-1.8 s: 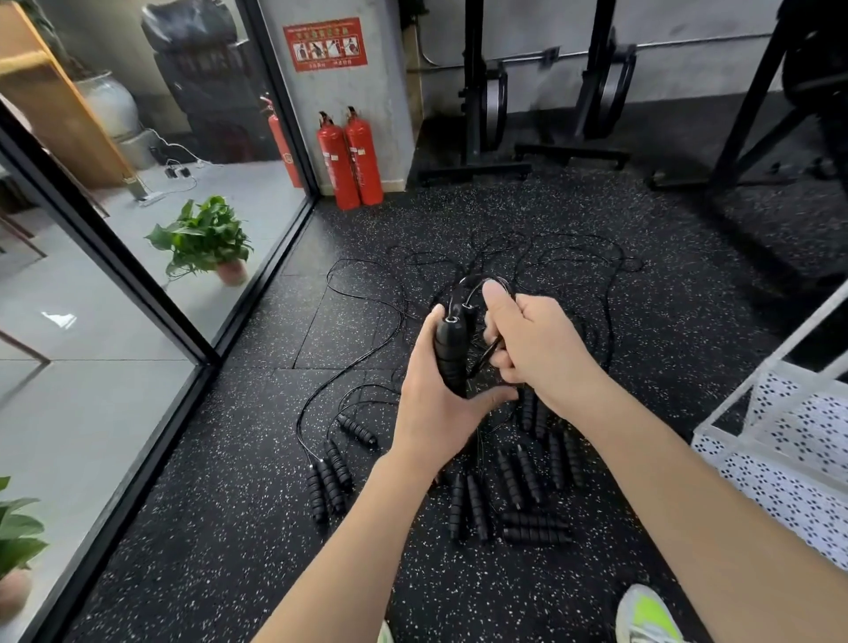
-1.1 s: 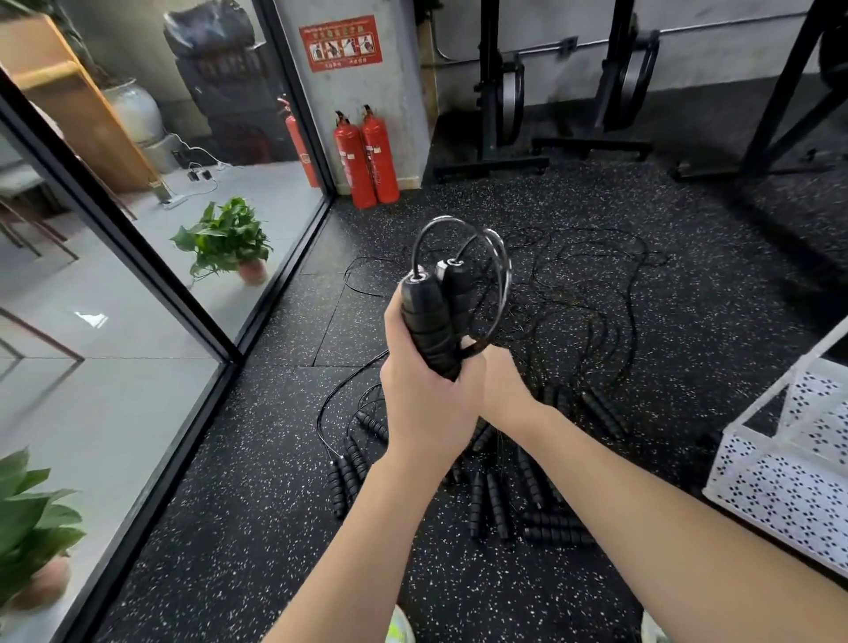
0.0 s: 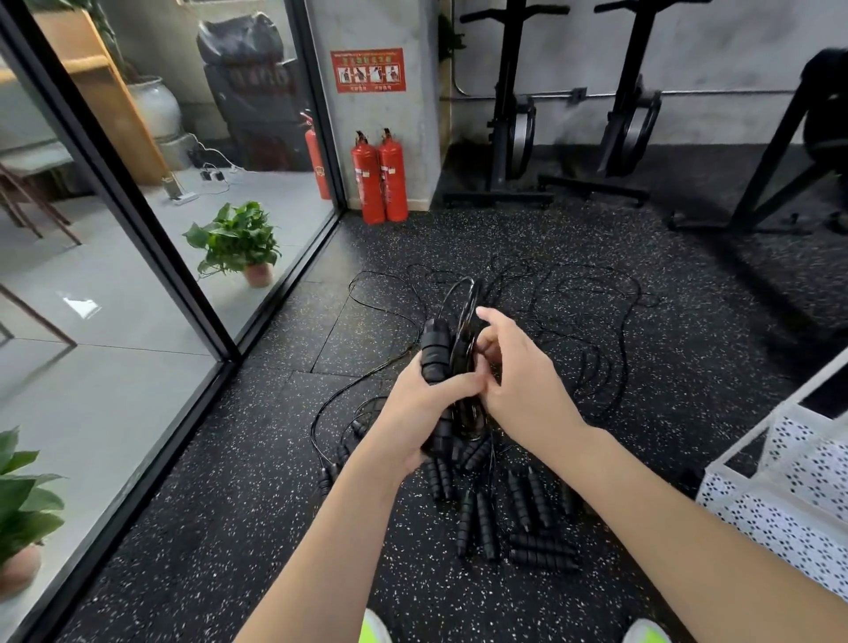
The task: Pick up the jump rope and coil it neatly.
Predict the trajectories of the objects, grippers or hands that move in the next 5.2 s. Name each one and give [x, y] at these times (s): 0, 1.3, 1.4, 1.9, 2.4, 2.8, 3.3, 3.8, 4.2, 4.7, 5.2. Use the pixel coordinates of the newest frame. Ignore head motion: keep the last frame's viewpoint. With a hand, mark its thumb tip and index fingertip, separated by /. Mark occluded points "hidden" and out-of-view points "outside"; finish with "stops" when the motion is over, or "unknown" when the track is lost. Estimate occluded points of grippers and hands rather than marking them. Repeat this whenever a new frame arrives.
black jump rope with foam handles: [450, 371] [496, 329] [531, 343] [611, 453] [551, 443] [548, 426] [541, 408] [510, 382] [502, 380] [530, 382] [574, 434]
left hand: [482, 385]/[469, 364] [540, 355]/[531, 322] [584, 386]/[568, 350] [640, 505]/[629, 455] [582, 471]/[585, 451] [579, 447]/[581, 425] [566, 428]/[583, 391] [539, 376]/[549, 339] [539, 364]/[522, 342] [591, 390]/[591, 369] [580, 471]/[579, 371]
right hand: [483, 360]/[479, 307] [556, 256]/[576, 319] [604, 261]/[644, 338] [709, 366]/[652, 354] [644, 405]/[615, 399] [623, 368]/[604, 406] [606, 387]/[593, 373] [574, 423]/[557, 401] [550, 469]/[565, 394] [605, 387]/[560, 424] [598, 381]/[601, 426]

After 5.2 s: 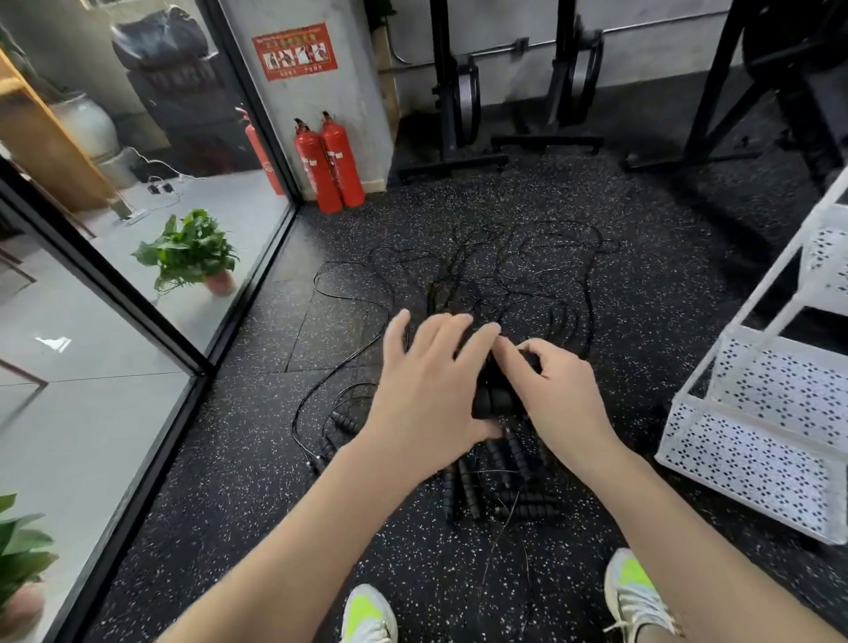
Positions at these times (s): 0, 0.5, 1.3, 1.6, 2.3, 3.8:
black jump rope with foam handles: [488, 391] [485, 393] [486, 431] [495, 447] [458, 394] [473, 433]
left hand: [498, 425]/[487, 330] [485, 421]/[469, 413] [472, 439]/[469, 423] [473, 441]/[476, 429] [437, 414]/[434, 394] [437, 449]/[446, 426]
right hand: [501, 336]/[513, 379] [539, 361]/[515, 389] [481, 445]/[507, 440] [493, 440]/[517, 426] [499, 384]/[489, 352] [488, 406]/[477, 402]

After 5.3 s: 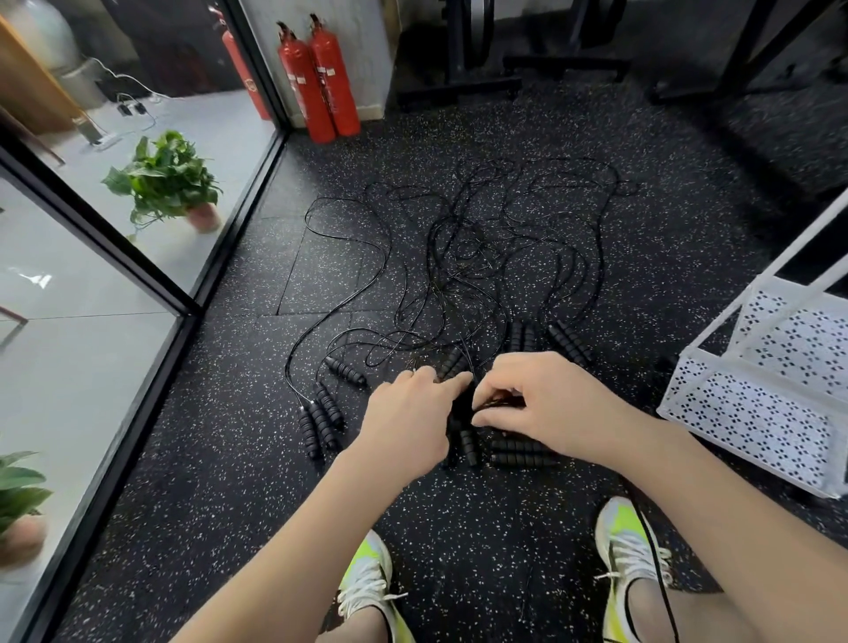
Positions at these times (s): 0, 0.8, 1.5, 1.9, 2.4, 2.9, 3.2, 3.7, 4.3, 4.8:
black jump rope with foam handles: [469, 402] [496, 388] [448, 350] [444, 346] [456, 353] [506, 385] [499, 361] [467, 326] [493, 377] [532, 404]
left hand: [443, 412]/[473, 357] [437, 405]/[474, 339] [414, 375]/[422, 342] [417, 369]/[416, 343] [415, 387]/[427, 347] [461, 402]/[481, 357] [460, 381]/[459, 332] [433, 364]/[442, 314] [456, 397]/[475, 356] [487, 423]/[507, 355]
right hand: [470, 416]/[471, 408] [520, 354]/[509, 358] [451, 391]/[460, 414] [456, 389]/[479, 420] [450, 394]/[475, 421] [509, 346]/[502, 337] [496, 361]/[490, 363] [440, 418]/[442, 411] [489, 375]/[495, 356] [521, 361]/[513, 360]

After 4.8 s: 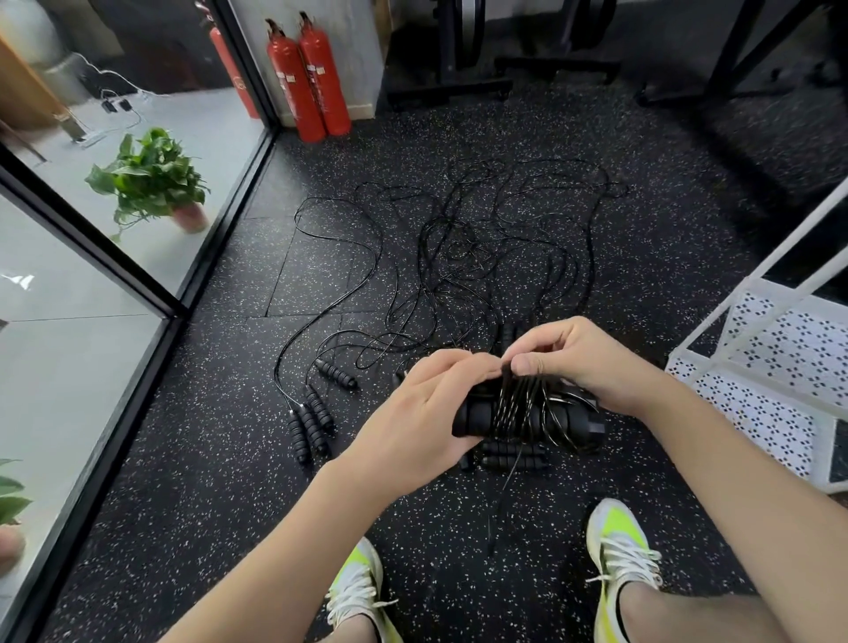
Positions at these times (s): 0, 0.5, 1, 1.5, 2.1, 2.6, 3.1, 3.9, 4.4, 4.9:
black jump rope with foam handles: [522, 411] [453, 331] [458, 364] [469, 381] [529, 393] [494, 312] [472, 394] [526, 389] [486, 273] [439, 271]
left hand: [477, 429]/[497, 361] [415, 366]/[420, 325] [412, 396]/[436, 350] [427, 401]/[451, 365] [465, 398]/[489, 359] [455, 349]/[476, 292] [434, 418]/[463, 376] [471, 389]/[481, 347] [467, 310]/[442, 296] [448, 304]/[412, 305]
right hand: [511, 367]/[503, 366] [445, 414]/[436, 420] [455, 385]/[452, 391] [481, 377]/[467, 377] [513, 358]/[500, 356] [471, 394]/[458, 381] [487, 402]/[483, 407] [506, 337]/[488, 330] [473, 342]/[469, 332] [469, 345]/[470, 285]

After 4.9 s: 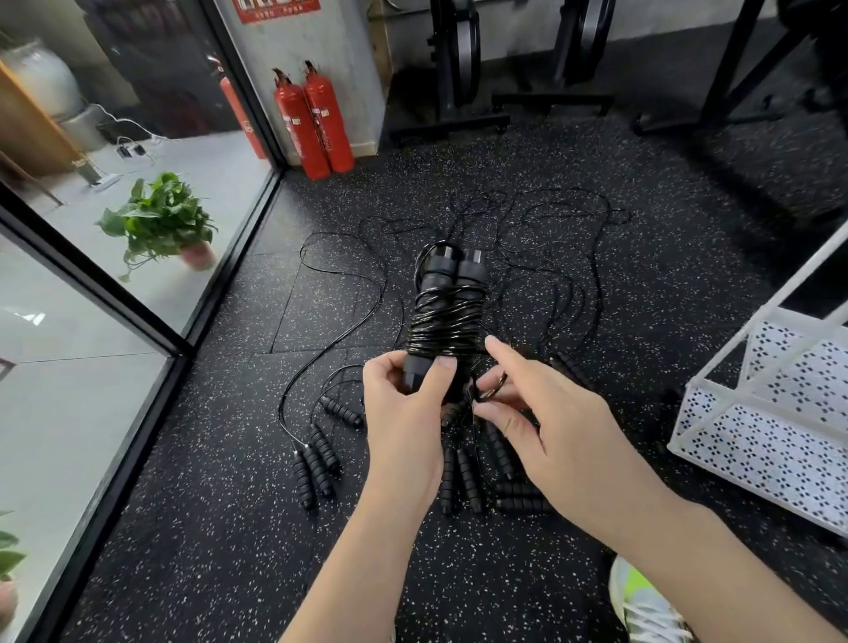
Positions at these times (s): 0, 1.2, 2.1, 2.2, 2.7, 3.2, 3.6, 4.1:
black jump rope with foam handles: [447, 322] [489, 329] [514, 329] [512, 326] [511, 337] [517, 348] [522, 346] [502, 336]
left hand: [457, 357]/[419, 354] [487, 373]/[488, 343] [492, 372]/[492, 328] [490, 368]/[489, 328] [505, 379]/[500, 337] [509, 389]/[506, 346] [516, 390]/[500, 336] [474, 371]/[476, 345]
right hand: [481, 404]/[480, 337] [500, 383]/[495, 366] [509, 377]/[513, 374] [509, 376]/[507, 365] [516, 360]/[505, 389] [517, 372]/[509, 396] [514, 381]/[515, 394] [549, 352]/[553, 359]

